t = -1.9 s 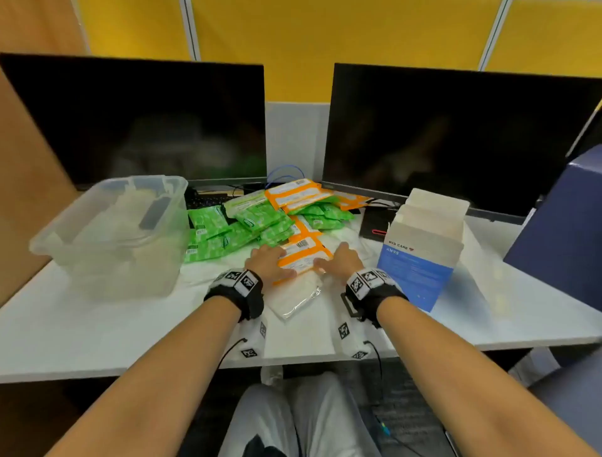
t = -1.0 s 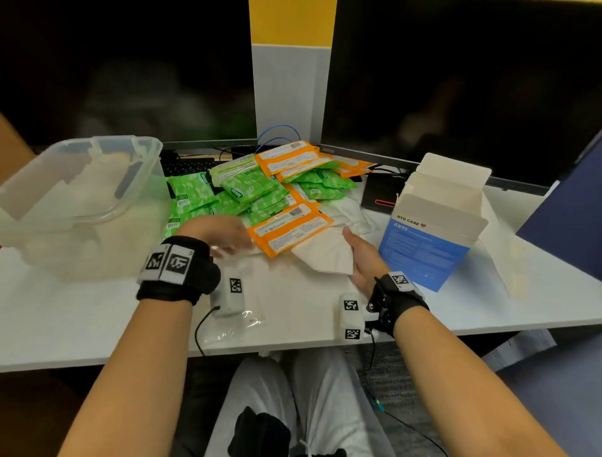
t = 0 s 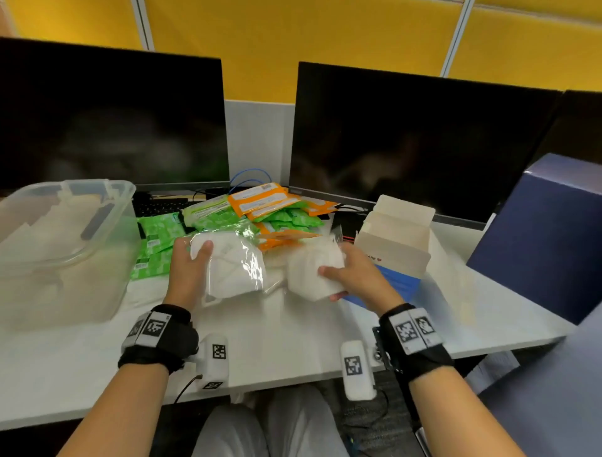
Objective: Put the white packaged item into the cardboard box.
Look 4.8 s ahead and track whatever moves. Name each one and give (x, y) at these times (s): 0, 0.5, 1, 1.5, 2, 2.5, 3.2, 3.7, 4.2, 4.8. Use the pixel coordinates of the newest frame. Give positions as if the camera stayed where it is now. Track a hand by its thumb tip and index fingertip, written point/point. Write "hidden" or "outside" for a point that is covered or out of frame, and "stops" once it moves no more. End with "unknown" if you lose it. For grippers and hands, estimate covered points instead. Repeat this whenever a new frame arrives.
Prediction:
blue and white cardboard box: (393, 253) (393, 253) (393, 253) (373, 273) (343, 278) (340, 280) (334, 286) (334, 283) (333, 284) (328, 281)
white mask in clear wrapper: (229, 265) (278, 265) (275, 265) (274, 229) (318, 212) (338, 195) (329, 211) (338, 263) hidden hidden
white mask in clear wrapper: (313, 268) (408, 203) (376, 221) hidden hidden hidden hidden hidden hidden hidden
left hand: (215, 245)/(205, 238) (254, 266)/(259, 255) (253, 267)/(256, 255) (253, 234)/(256, 218) (318, 230)/(295, 198) (329, 215)/(312, 183) (310, 262)/(314, 220) (296, 250)/(300, 228) (279, 236)/(279, 225) (255, 292)/(251, 258)
right hand: (324, 260)/(329, 243) (427, 202)/(437, 201) (381, 229)/(383, 219) (355, 258)/(350, 255) (332, 274)/(328, 272) (304, 255)/(295, 257) (344, 221)/(346, 203) (358, 267)/(349, 262) (286, 235)/(287, 261) (277, 253)/(292, 265)

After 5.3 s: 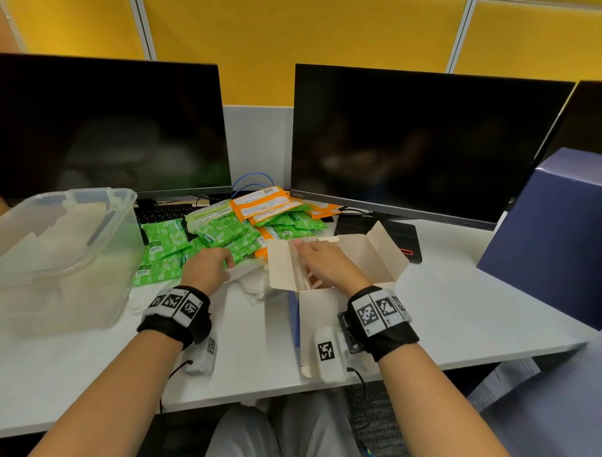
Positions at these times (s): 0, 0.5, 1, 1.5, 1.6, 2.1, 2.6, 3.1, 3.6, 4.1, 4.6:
white mask in clear wrapper: (241, 270) (254, 190) (306, 215) (337, 228) (342, 231) (335, 264) (331, 265) hidden hidden hidden hidden
white mask in clear wrapper: hidden hidden hidden hidden hidden hidden hidden hidden hidden (264, 282) (248, 276)
left hand: (222, 274)/(230, 265) (215, 182)/(228, 170) (293, 222)/(275, 200) (308, 254)/(291, 227) (301, 254)/(298, 232) (293, 245)/(308, 240) (294, 255)/(305, 238) (276, 236)/(288, 234) (269, 290)/(269, 265) (254, 273)/(259, 269) (255, 269)/(251, 261)
right hand: (299, 236)/(298, 262) (309, 212)/(299, 230) (316, 222)/(313, 215) (358, 229)/(354, 217) (365, 232)/(359, 220) (354, 267)/(350, 258) (347, 262)/(343, 257) (281, 256)/(295, 278) (278, 261)/(295, 265) (277, 260)/(293, 265) (278, 254)/(296, 265)

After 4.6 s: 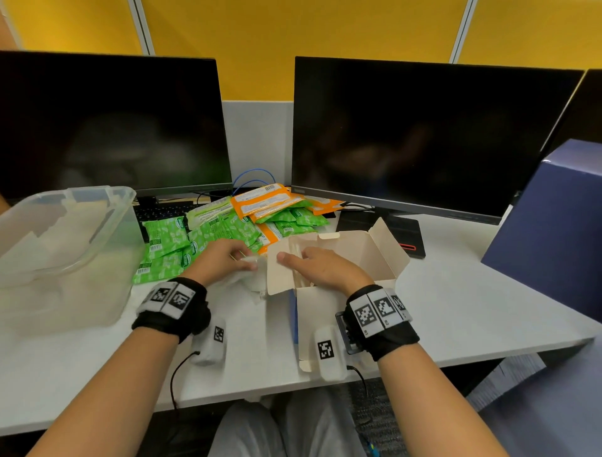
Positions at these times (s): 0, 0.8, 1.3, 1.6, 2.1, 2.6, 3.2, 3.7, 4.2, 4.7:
white mask in clear wrapper: (249, 273) (323, 201) (346, 242) (343, 231) (339, 229) (333, 258) hidden hidden hidden hidden
white mask in clear wrapper: hidden hidden (317, 197) (324, 205) (326, 183) (313, 209) (334, 207) (347, 221) (346, 234) (324, 239)
left hand: (256, 266)/(252, 259) (277, 202)/(277, 204) (328, 211)/(302, 188) (330, 211)/(330, 220) (303, 206)/(319, 216) (285, 213)/(293, 208) (292, 211)/(299, 220) (320, 207)/(321, 220) (319, 214)/(314, 212) (313, 209)/(299, 191)
right hand: (279, 251)/(297, 262) (359, 199)/(327, 207) unknown

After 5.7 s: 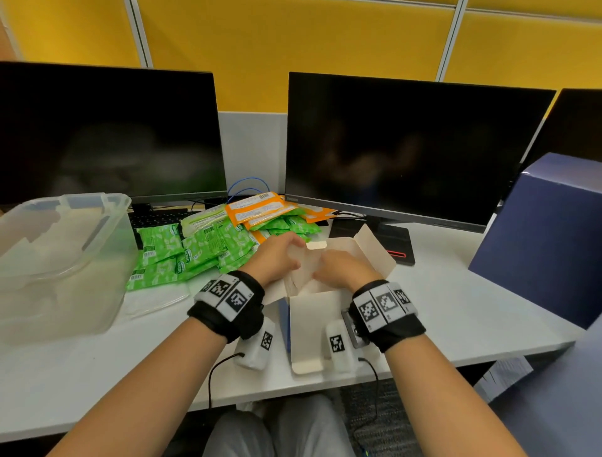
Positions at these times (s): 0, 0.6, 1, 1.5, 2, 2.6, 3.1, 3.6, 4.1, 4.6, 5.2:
white mask in clear wrapper: hidden hidden hidden (255, 280) (261, 269) (296, 174) (325, 210) (344, 240) (325, 263) hidden hidden
left hand: (297, 263)/(303, 246) (308, 242)/(306, 242) (305, 246)/(307, 248) (250, 293)/(242, 277) (258, 279)/(255, 277) (272, 193)/(281, 198) (323, 255)/(307, 219) (298, 252)/(297, 232) (300, 247)/(292, 239) (278, 230)/(296, 240) (265, 277)/(262, 270)
right hand: (318, 274)/(320, 270) (306, 248)/(310, 259) (306, 277)/(311, 282) (273, 260)/(290, 257) (271, 256)/(291, 249) (329, 206)/(301, 230) (320, 233)/(324, 222) (344, 221)/(350, 223) (342, 265)/(339, 256) (283, 247)/(288, 270) (286, 249)/(297, 264)

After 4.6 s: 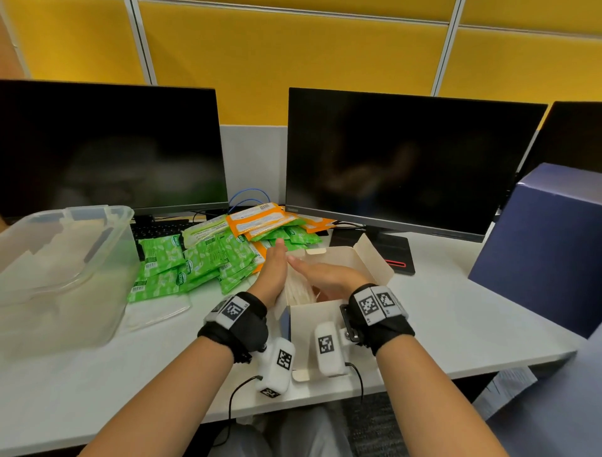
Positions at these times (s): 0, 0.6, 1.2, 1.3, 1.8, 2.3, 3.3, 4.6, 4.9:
white mask in clear wrapper: hidden hidden (275, 191) (316, 203) (344, 223) (333, 269) hidden hidden hidden
white mask in clear wrapper: hidden hidden hidden hidden (261, 254) (261, 254) (257, 226) (331, 270) hidden
left hand: (279, 241)/(296, 251) (266, 288)/(263, 281) (251, 211)/(257, 209) (280, 215)/(288, 217) (322, 270)/(315, 248) (314, 264)/(305, 242) (244, 237)/(248, 226) (317, 266)/(306, 242) (290, 248)/(296, 245)
right hand: (284, 258)/(289, 280) (287, 260)/(298, 275) (328, 221)/(307, 253) (342, 213)/(309, 243) (349, 239)/(354, 220) (331, 261)/(334, 256) (313, 234)/(302, 269) (335, 274)/(337, 265) (293, 260)/(299, 277)

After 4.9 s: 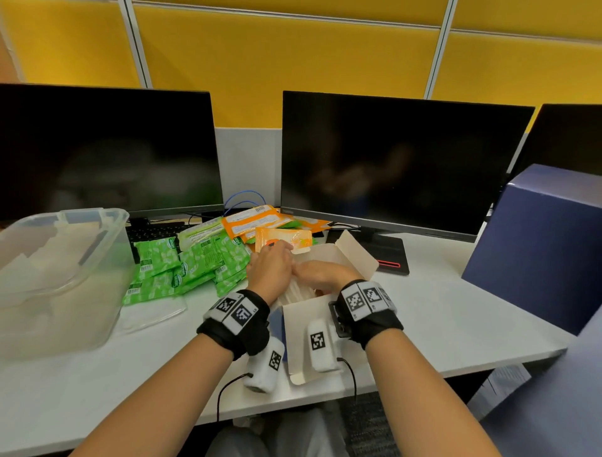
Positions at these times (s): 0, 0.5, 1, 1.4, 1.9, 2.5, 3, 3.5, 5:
blue and white cardboard box: (315, 300) (257, 289) (255, 290) (261, 290) (261, 290) (270, 290) (264, 292) (272, 292) (278, 290)
white mask in clear wrapper: (152, 314) (165, 277) (181, 234) (193, 199) (262, 227) (287, 249) (281, 250) hidden hidden
left hand: (285, 249)/(291, 246) (189, 283)/(180, 279) (184, 291)/(184, 291) (169, 185)/(171, 194) (251, 226)/(232, 205) (257, 253)/(251, 231) (254, 243)/(255, 241) (268, 253)/(259, 242) (264, 253)/(257, 243)
right hand: (287, 261)/(294, 278) (241, 253)/(251, 256) (240, 251)/(248, 252) (263, 221)/(251, 241) (274, 221)/(271, 221) (293, 245)/(290, 231) (276, 274)/(281, 268) (274, 243)/(267, 238) (340, 220)/(343, 227)

